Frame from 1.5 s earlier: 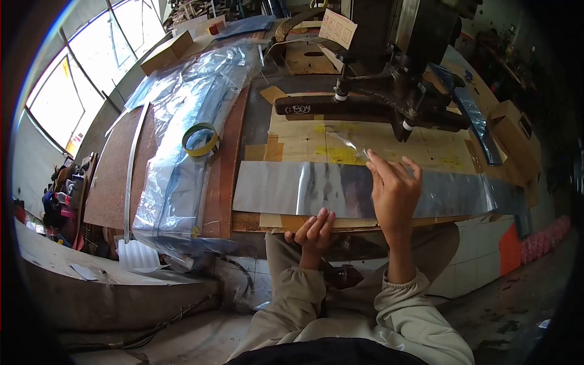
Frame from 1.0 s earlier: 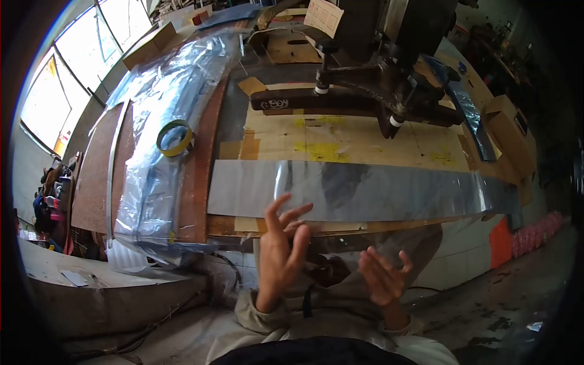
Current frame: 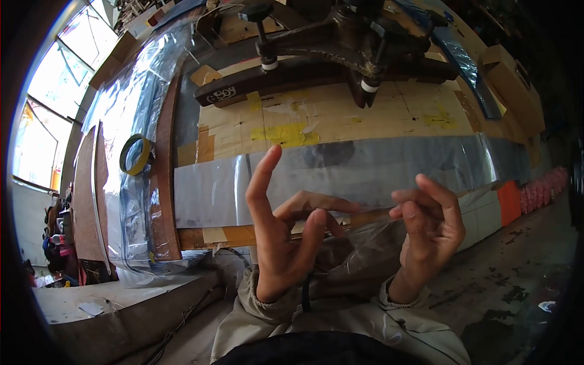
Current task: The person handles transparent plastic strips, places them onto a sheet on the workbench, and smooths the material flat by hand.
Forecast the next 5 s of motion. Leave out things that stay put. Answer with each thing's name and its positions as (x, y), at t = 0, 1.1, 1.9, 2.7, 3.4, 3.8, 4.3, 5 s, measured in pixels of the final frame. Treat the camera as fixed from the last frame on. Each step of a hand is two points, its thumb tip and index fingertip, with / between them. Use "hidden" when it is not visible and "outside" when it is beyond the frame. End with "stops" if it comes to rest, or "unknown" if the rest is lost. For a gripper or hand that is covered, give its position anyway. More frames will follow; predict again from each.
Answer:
small transparent plastic strip: (360, 233) (354, 222) (330, 228) (328, 227) (333, 229) (317, 219) (319, 226) (309, 226)
left hand: (320, 203)/(259, 143) (327, 231)/(279, 166) (309, 220)/(312, 202) (324, 225)/(325, 226) (315, 226)/(327, 216) (284, 213)/(298, 181) (272, 229)/(279, 181) (243, 223)/(273, 180)
right hand: (406, 206)/(417, 176) (391, 201)/(394, 195) (350, 222)/(339, 218) (335, 219)/(333, 209) (340, 204)/(332, 186) (355, 202)/(380, 134) (358, 192)/(363, 153) (350, 210)/(334, 205)

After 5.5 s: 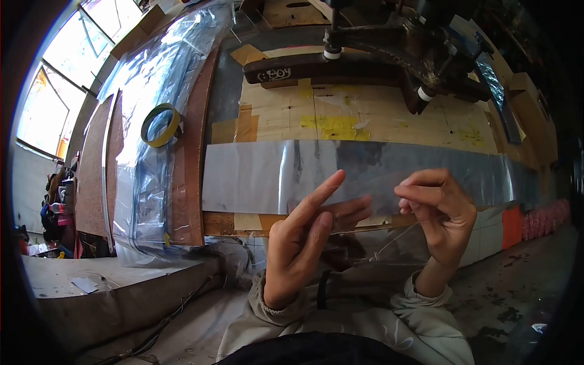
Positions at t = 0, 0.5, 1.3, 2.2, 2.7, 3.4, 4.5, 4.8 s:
small transparent plastic strip: (370, 219) (369, 216) (379, 217) (377, 215) (322, 114) (336, 111) stops
left hand: (327, 213)/(335, 169) (318, 208)/(329, 172) (323, 209)/(335, 159) (325, 200)/(329, 154) (289, 111)/(290, 87) (305, 110)/(309, 104) (310, 114)/(312, 109) (303, 124)/(315, 108)
right hand: (408, 201)/(399, 188) (408, 197)/(400, 180) (427, 184)/(422, 156) (425, 174)/(429, 166) (359, 105)/(359, 97) (363, 108)/(360, 100) (373, 124)/(360, 110) (375, 122)/(361, 107)

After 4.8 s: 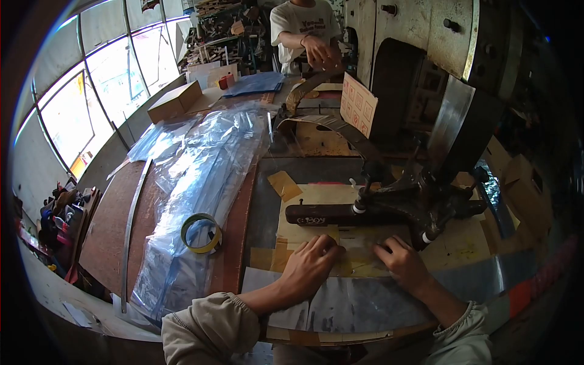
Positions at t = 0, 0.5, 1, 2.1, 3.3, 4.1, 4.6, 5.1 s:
left hand: (330, 262)/(341, 251) (333, 266)/(342, 251) (345, 275)/(345, 256) (345, 280)/(342, 251) (351, 272)/(350, 245) (344, 268)/(347, 241) stops
right hand: (385, 259)/(376, 247) (387, 260)/(379, 250) (387, 255)/(375, 249) (351, 272)/(369, 274) (358, 261)/(375, 243) (351, 250)/(365, 234) (356, 256)/(371, 242) (354, 267)/(370, 241)

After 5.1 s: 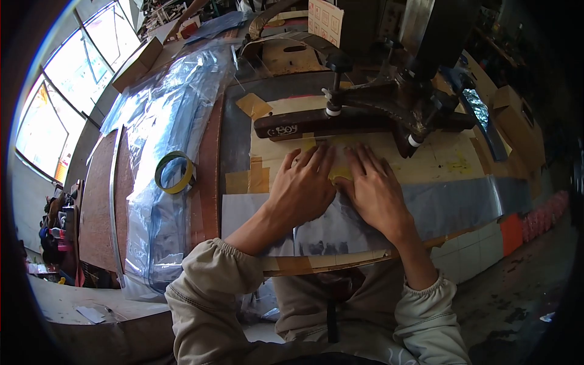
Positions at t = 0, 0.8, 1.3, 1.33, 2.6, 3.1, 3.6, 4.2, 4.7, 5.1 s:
left hand: (326, 182)/(329, 147) (334, 188)/(334, 159) (328, 189)/(331, 159) (328, 189)/(331, 159) (327, 185)/(327, 157) (325, 183)/(329, 153) stops
right hand: (338, 179)/(352, 150) (336, 175)/(351, 145) (335, 169)/(352, 142) stops

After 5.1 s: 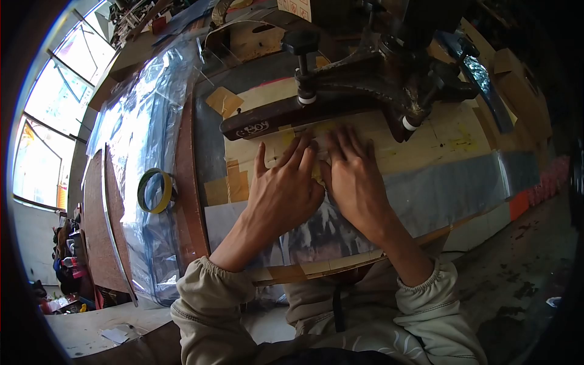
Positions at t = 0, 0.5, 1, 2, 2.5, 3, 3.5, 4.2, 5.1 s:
left hand: (307, 181)/(308, 145) (311, 181)/(310, 147) (309, 181)/(309, 144) (358, 286)/(353, 250) (348, 260)/(350, 245) (349, 259)/(351, 245) (352, 259)/(351, 245) (351, 261)/(351, 245) (349, 264)/(351, 247)
right hand: (324, 160)/(332, 134) (323, 161)/(332, 133) (323, 161)/(331, 133) (371, 255)/(371, 236) (370, 255)/(367, 233) stops

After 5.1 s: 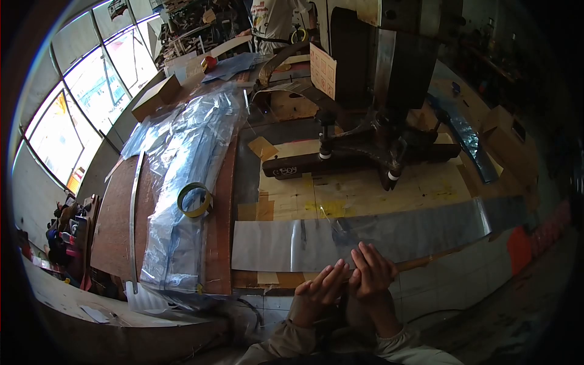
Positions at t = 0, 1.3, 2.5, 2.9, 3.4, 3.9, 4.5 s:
small transparent plastic strip: (331, 197) (331, 197) (350, 255) (367, 286) (392, 278) (396, 282) (390, 278)
left hand: (342, 281)/(345, 265) (338, 280)/(341, 270) (348, 283)/(344, 265) (342, 275)/(335, 248) (378, 260)/(403, 264) (371, 289)/(373, 236) (355, 280)/(332, 229)
right hand: (359, 268)/(356, 251) (328, 240)/(337, 211) (375, 259)/(369, 244) (365, 331)/(369, 315) (430, 257)/(434, 241) (435, 249)/(440, 239) (430, 248)/(434, 238)

